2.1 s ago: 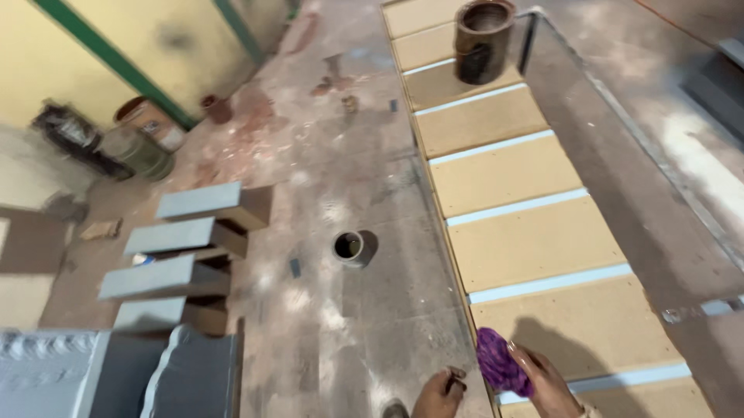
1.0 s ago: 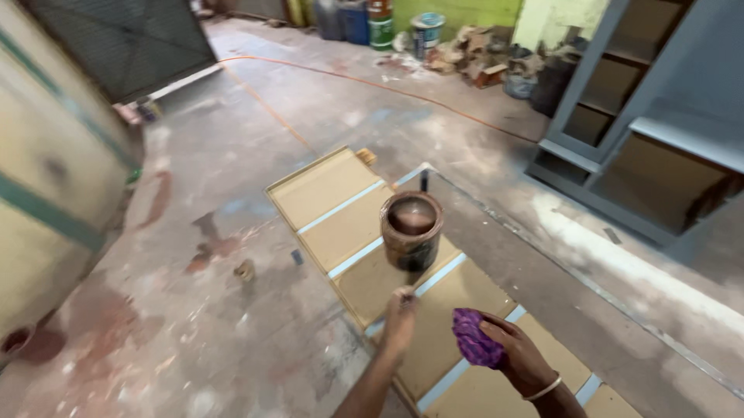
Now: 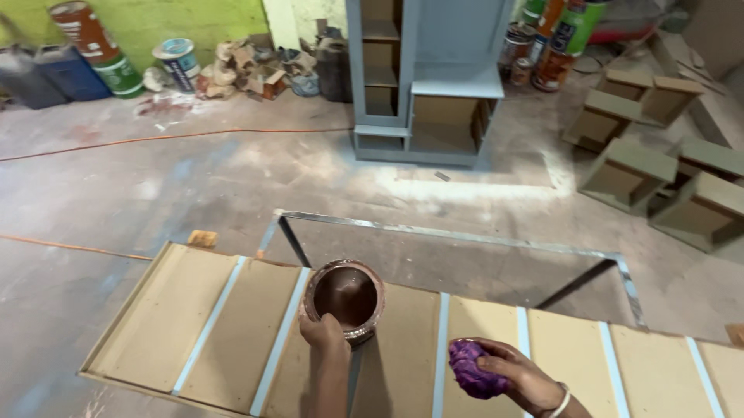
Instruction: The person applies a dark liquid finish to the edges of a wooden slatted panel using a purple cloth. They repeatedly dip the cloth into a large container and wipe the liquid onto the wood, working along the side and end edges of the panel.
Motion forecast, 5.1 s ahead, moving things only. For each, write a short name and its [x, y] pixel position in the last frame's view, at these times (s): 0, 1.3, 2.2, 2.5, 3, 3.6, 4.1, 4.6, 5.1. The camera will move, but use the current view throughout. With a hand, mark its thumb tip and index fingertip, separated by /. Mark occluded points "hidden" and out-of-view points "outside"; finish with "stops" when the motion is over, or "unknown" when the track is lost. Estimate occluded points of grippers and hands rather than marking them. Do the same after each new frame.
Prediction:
purple cloth: [474, 369] outside outside outside outside outside outside outside outside
large brown-stained paint can: [345, 302] outside outside outside stops
left hand: [330, 320]/[307, 297] outside/[734, 387] outside outside outside outside outside outside outside
right hand: [481, 359]/[464, 344] outside outside outside outside outside outside outside outside

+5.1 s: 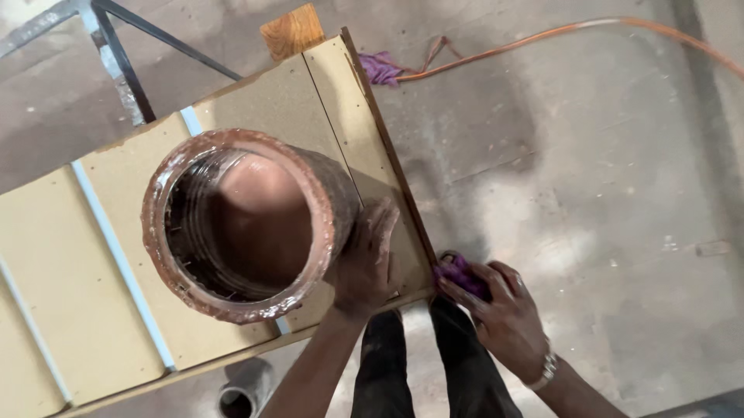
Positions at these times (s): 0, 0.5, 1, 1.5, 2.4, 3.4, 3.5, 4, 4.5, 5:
purple cloth: [458, 275] [447, 277] [435, 278] [223, 241] [39, 297] [348, 152] [381, 220] [332, 94] [309, 63] [309, 61]
large brown-stained paint can: [248, 224] [248, 224] [258, 224] [238, 247] [78, 288] [57, 283] stops
left hand: [390, 245]/[393, 207] [337, 308]/[327, 295] [210, 266]/[200, 230] [212, 282]/[162, 228] [58, 326]/[10, 296] [303, 179]/[282, 149] [300, 179]/[278, 147] [311, 180]/[291, 147] [311, 181]/[287, 147] [309, 178]/[283, 145]
right hand: [471, 304]/[443, 276] [416, 192]/[423, 178] [454, 302]/[431, 275] [241, 242]/[219, 209] [45, 272]/[30, 249] [366, 173]/[346, 142] [393, 244]/[372, 209] [349, 101]/[328, 86] [326, 88]/[307, 67] [328, 76]/[305, 59]

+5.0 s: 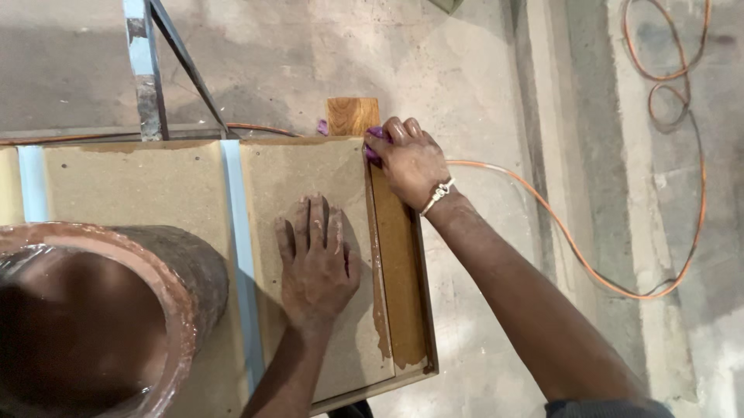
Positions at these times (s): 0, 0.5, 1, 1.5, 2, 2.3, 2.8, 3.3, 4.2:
purple cloth: [375, 143] [382, 149] [395, 148] [397, 139] [422, 358] [401, 361] [419, 359] [398, 310] hidden
right hand: [388, 161]/[371, 139] [388, 171]/[385, 143] [397, 148]/[400, 136] [397, 144]/[400, 127] [421, 370]/[429, 347] [409, 373]/[405, 364] [426, 372]/[418, 346] [412, 324]/[394, 296] outside

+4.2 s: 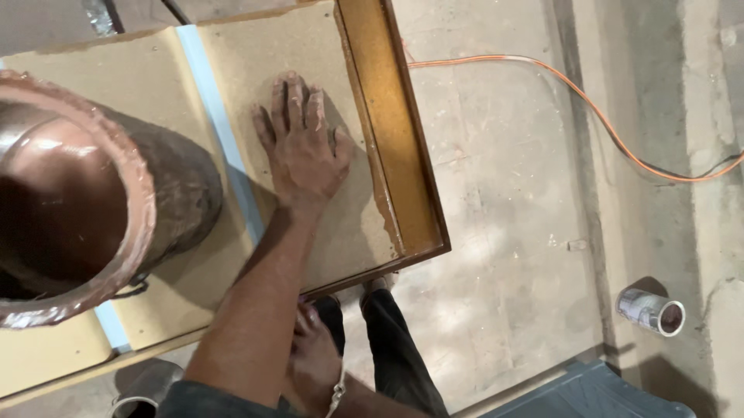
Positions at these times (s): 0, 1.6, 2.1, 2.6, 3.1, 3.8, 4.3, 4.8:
purple cloth: hidden [55, 178] [243, 175] [337, 174] [359, 174] [332, 87] [337, 236] [311, 212]
left hand: [338, 129]/[312, 88] [103, 246]/[49, 236] unknown
right hand: [269, 360]/[256, 330] [105, 170]/[20, 166] unknown

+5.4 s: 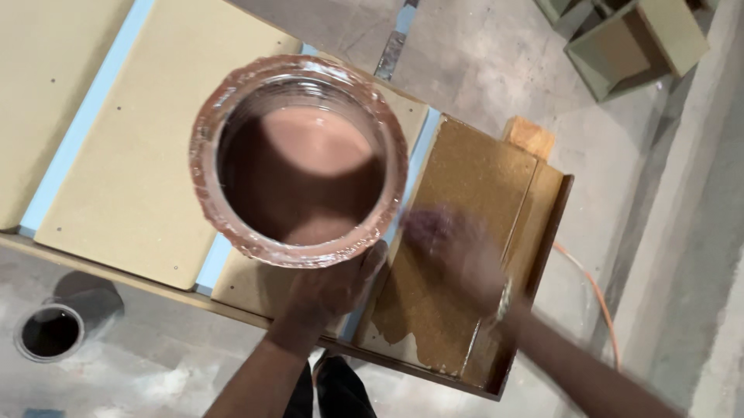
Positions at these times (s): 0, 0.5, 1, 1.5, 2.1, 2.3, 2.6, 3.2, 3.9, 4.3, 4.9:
purple cloth: [427, 226] [447, 122] [420, 199] [392, 276] [392, 309] [381, 296] [368, 332] [425, 355] [377, 349] [419, 361] [499, 368]
left hand: [373, 259]/[383, 238] [374, 259]/[386, 234] [377, 262]/[389, 240] [370, 259]/[379, 234] [291, 284]/[293, 264] [259, 269]/[251, 247] [276, 237]/[229, 198] [275, 216]/[232, 198] [266, 225]/[246, 213] [260, 225]/[232, 215] [245, 226]/[211, 215]
right hand: [431, 254]/[411, 226] [465, 135]/[438, 112] [432, 227]/[422, 205] [401, 313]/[379, 291] [386, 341]/[363, 322] [394, 308]/[368, 297] [385, 340]/[358, 334] [448, 374]/[421, 344] [390, 360]/[393, 347] [414, 363]/[414, 350] [488, 379]/[490, 353]

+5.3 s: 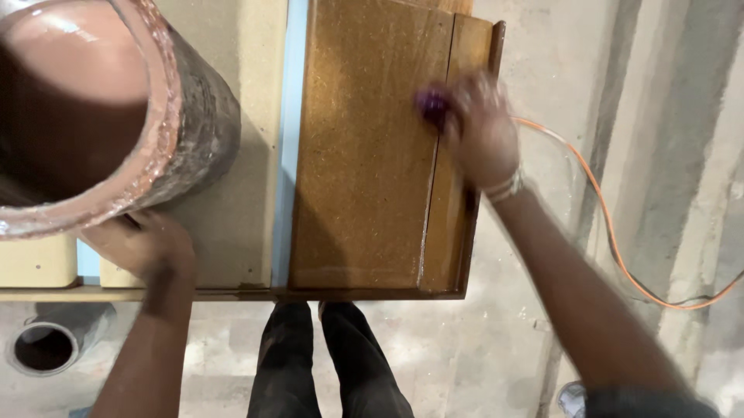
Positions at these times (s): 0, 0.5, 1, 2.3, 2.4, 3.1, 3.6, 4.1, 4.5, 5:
purple cloth: [435, 107] [402, 256] [376, 158] [308, 152] [298, 250] outside outside [431, 252] [465, 13] [462, 263]
left hand: [125, 202]/[86, 198] [135, 207]/[99, 211] [142, 211]/[118, 203] [260, 197]/[245, 160] [262, 201]/[249, 167] [271, 199]/[258, 166] [259, 202]/[249, 177] [249, 199]/[254, 181] [253, 201]/[256, 178] [251, 190]/[256, 173]
right hand: [450, 120]/[444, 88] [419, 261]/[387, 240] [386, 195]/[356, 169] [330, 202]/[304, 162] [313, 274]/[290, 246] outside [437, 29]/outside [439, 265]/[424, 239] [486, 38]/[474, 9] [469, 282]/[457, 253]

